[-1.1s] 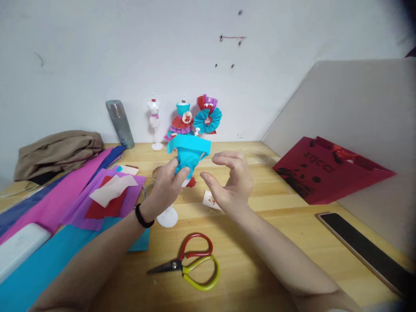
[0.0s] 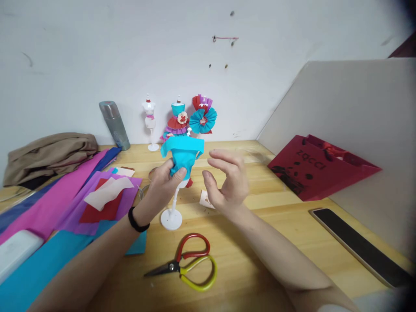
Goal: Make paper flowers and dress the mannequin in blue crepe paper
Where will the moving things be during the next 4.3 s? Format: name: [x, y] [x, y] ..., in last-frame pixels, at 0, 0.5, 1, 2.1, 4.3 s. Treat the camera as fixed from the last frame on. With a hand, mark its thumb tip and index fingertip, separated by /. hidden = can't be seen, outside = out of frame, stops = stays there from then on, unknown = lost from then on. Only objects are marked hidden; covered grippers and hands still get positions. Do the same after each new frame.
left hand: [188, 167]/[186, 171] [187, 162]/[187, 170] [191, 170]/[191, 174] [194, 173]/[185, 164] unknown
right hand: [208, 171]/[206, 164] [187, 177]/[189, 171] [193, 170]/[193, 165] [192, 174]/[191, 173] [217, 165]/[214, 150]

